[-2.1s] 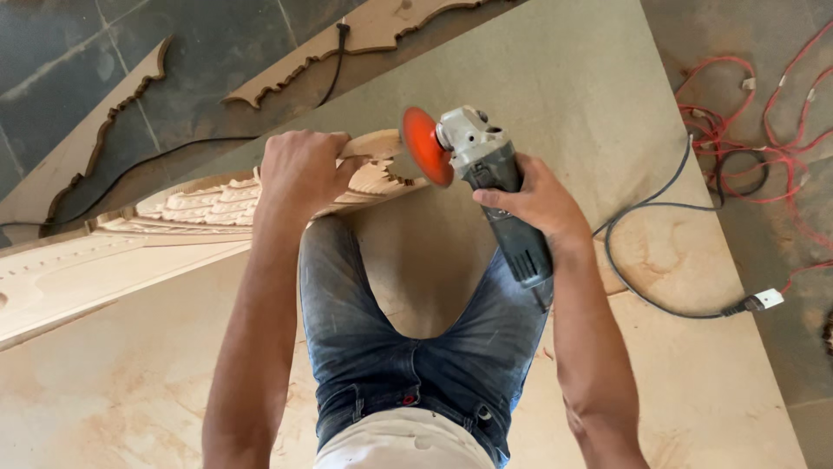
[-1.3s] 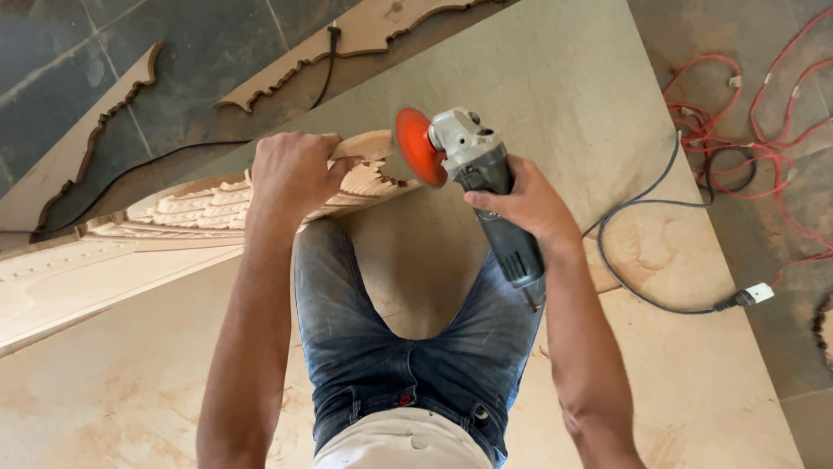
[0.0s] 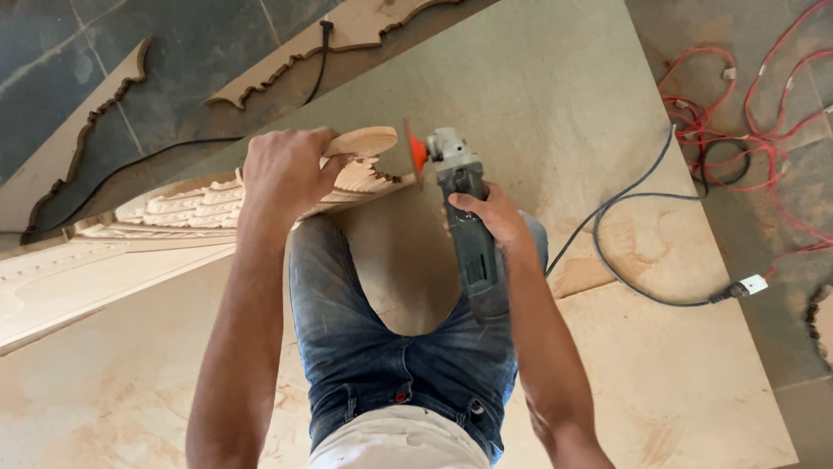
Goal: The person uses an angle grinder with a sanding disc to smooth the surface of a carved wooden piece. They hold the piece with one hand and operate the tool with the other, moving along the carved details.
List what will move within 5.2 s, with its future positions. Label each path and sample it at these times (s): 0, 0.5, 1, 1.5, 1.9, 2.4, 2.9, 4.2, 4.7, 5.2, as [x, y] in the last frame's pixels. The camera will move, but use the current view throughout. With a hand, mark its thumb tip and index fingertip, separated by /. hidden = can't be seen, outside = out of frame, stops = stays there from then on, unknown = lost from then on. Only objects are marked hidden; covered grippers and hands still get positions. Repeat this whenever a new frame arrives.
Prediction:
angle grinder with orange sanding disc: [466, 208] [498, 201] [519, 164] [516, 119] [489, 122] [495, 180] [502, 149] [497, 169] [499, 193] [544, 140]
long carved wooden panel: [163, 240] [160, 247] [158, 246] [171, 249] [172, 247] [174, 232] [174, 227] [173, 229] [184, 230] [147, 281]
left hand: [348, 158]/[331, 149] [377, 144]/[392, 131] [339, 162]/[327, 152] [358, 159]/[341, 146] [357, 159]/[338, 153] [351, 160]/[333, 151] [342, 155]/[325, 143] [351, 156]/[338, 148] [396, 137]/[391, 126] [425, 150]/[425, 147]
right hand: [453, 198]/[452, 194] [488, 195]/[484, 184] [517, 146]/[512, 152] [499, 147]/[511, 99] [482, 161]/[509, 111] [483, 183]/[485, 173] [490, 170]/[495, 147] [483, 179]/[486, 165] [489, 180]/[488, 182] [529, 155]/[555, 135]

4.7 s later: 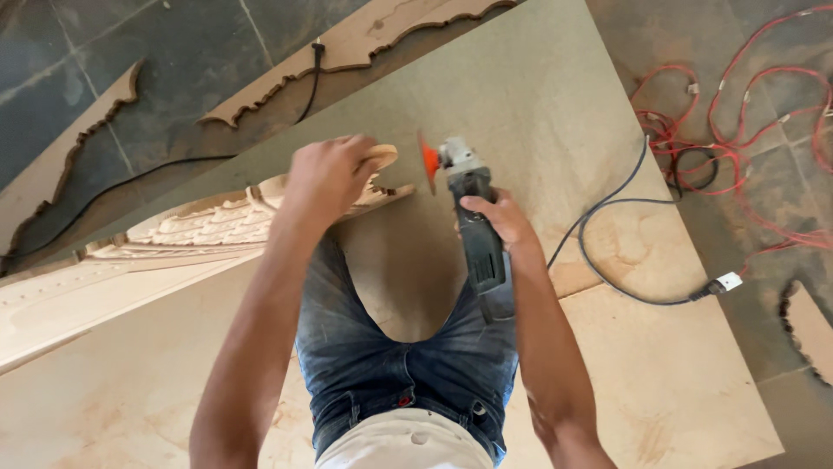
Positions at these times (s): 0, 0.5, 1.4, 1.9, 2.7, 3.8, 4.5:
angle grinder with orange sanding disc: [474, 212] [514, 162] [522, 155] [499, 192] [467, 188] [407, 205] [397, 198]
long carved wooden panel: [163, 253] [116, 306] [91, 304] [104, 288] [140, 275] [158, 270] [169, 267]
left hand: [377, 161]/[372, 150] [404, 172]/[404, 170] [248, 197]/[257, 181] [290, 194]/[289, 152] [302, 183]/[284, 172] [301, 190]/[286, 189] [298, 184]/[289, 186]
right hand: [464, 200]/[463, 202] [500, 177]/[523, 158] [525, 156]/[514, 147] [498, 184]/[486, 182] [504, 179]/[456, 173] [392, 216]/[402, 193] [381, 216]/[395, 186]

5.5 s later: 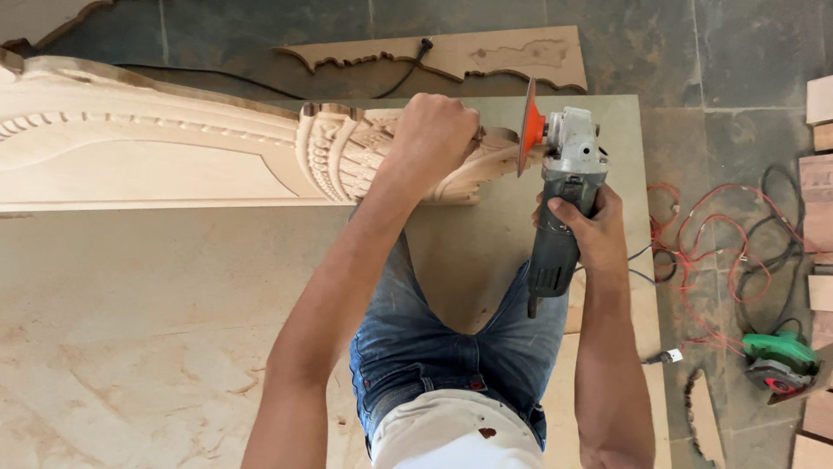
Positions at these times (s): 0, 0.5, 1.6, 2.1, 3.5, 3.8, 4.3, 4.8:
angle grinder with orange sanding disc: [568, 191] [580, 187] [611, 183] [620, 216] [610, 143] [608, 141] stops
left hand: [463, 136]/[458, 137] [469, 136]/[458, 134] [473, 138]/[455, 133] [496, 158]/[515, 124] [490, 137]/[480, 132] stops
right hand: [551, 201]/[556, 184] [574, 195]/[567, 179] [609, 195]/[592, 167] [654, 216]/[602, 190] [623, 191]/[656, 139] [621, 189]/[652, 139] [615, 184]/[644, 132] [618, 182]/[648, 133]

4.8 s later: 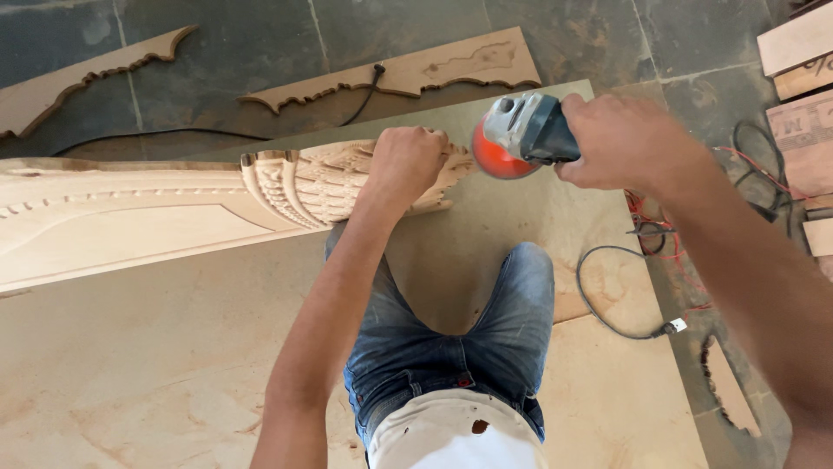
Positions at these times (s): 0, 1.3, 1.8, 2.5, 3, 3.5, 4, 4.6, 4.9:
angle grinder with orange sanding disc: [544, 134] [613, 150] [570, 218] [516, 228] [535, 240] [535, 240] [535, 240] [535, 240] [518, 253]
long carved wooden panel: [228, 202] [223, 207] [220, 205] [278, 185] [152, 216] [170, 223] [170, 214] [178, 206] [161, 213]
left hand: [446, 154]/[438, 150] [445, 154]/[435, 150] [439, 162]/[429, 166] [438, 161]/[425, 157] [446, 153]/[438, 145] [342, 159]/[334, 130] [373, 154]/[385, 134] [313, 157]/[284, 143] [282, 179]/[256, 165]
right hand: [568, 173]/[586, 122] [608, 194]/[636, 152] [552, 223]/[572, 215] [501, 239]/[527, 229] [495, 171]/[517, 149] [437, 146]/[428, 141] [437, 139]/[431, 137] [527, 160]/[553, 148] [495, 265]/[536, 263]

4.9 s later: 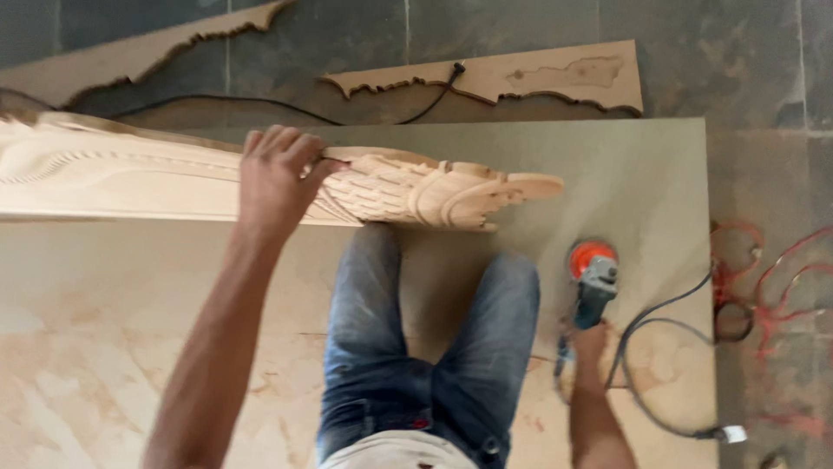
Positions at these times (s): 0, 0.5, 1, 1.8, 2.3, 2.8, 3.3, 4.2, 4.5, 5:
angle grinder with orange sanding disc: [592, 297] [648, 280] [590, 261] [560, 225] [535, 219] [518, 210] [457, 196] [587, 204] [603, 180] [530, 151]
long carved wooden panel: [234, 180] [267, 179] [257, 172] [258, 170] [259, 172] [259, 171] [258, 157] [267, 172] stops
left hand: [341, 168]/[321, 152] [396, 166]/[370, 156] [411, 146]/[384, 132] [412, 146]/[385, 129] [414, 145]/[387, 130] [414, 144]/[391, 132] [407, 143]/[390, 113] [429, 150]/[404, 132] stops
right hand: [562, 303]/[615, 314] [628, 280]/[639, 273] [651, 257]/[589, 210] [615, 201]/[560, 188] [536, 214]/[540, 192] [516, 209]/[535, 184] [470, 201]/[490, 168] [618, 173]/[607, 166] [590, 181]/[618, 150] [530, 188]/[575, 142]

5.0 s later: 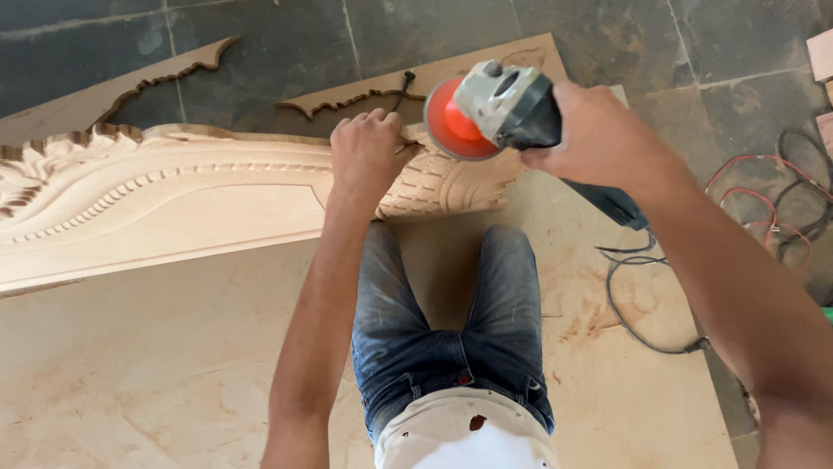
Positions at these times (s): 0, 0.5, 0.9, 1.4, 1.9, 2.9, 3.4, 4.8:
angle grinder with orange sanding disc: [536, 122] [574, 138] [551, 132] [579, 135] [567, 136] [556, 130] [643, 173] [628, 145]
long carved wooden panel: [271, 193] [271, 192] [275, 191] [281, 192] [276, 193] [277, 193] [281, 192] [254, 180]
left hand: [420, 150]/[392, 136] [420, 149]/[392, 136] [422, 150]/[395, 137] [421, 151]/[390, 138] [414, 151]/[384, 140] [414, 153]/[384, 138] [440, 131]/[454, 115] [392, 143]/[359, 134]
right hand: [528, 160]/[554, 117] [560, 172]/[591, 129] [540, 167]/[565, 123] [559, 169]/[591, 129] [551, 171]/[580, 131] [544, 167]/[556, 123] [623, 186]/[630, 169] [661, 131]/[617, 143]

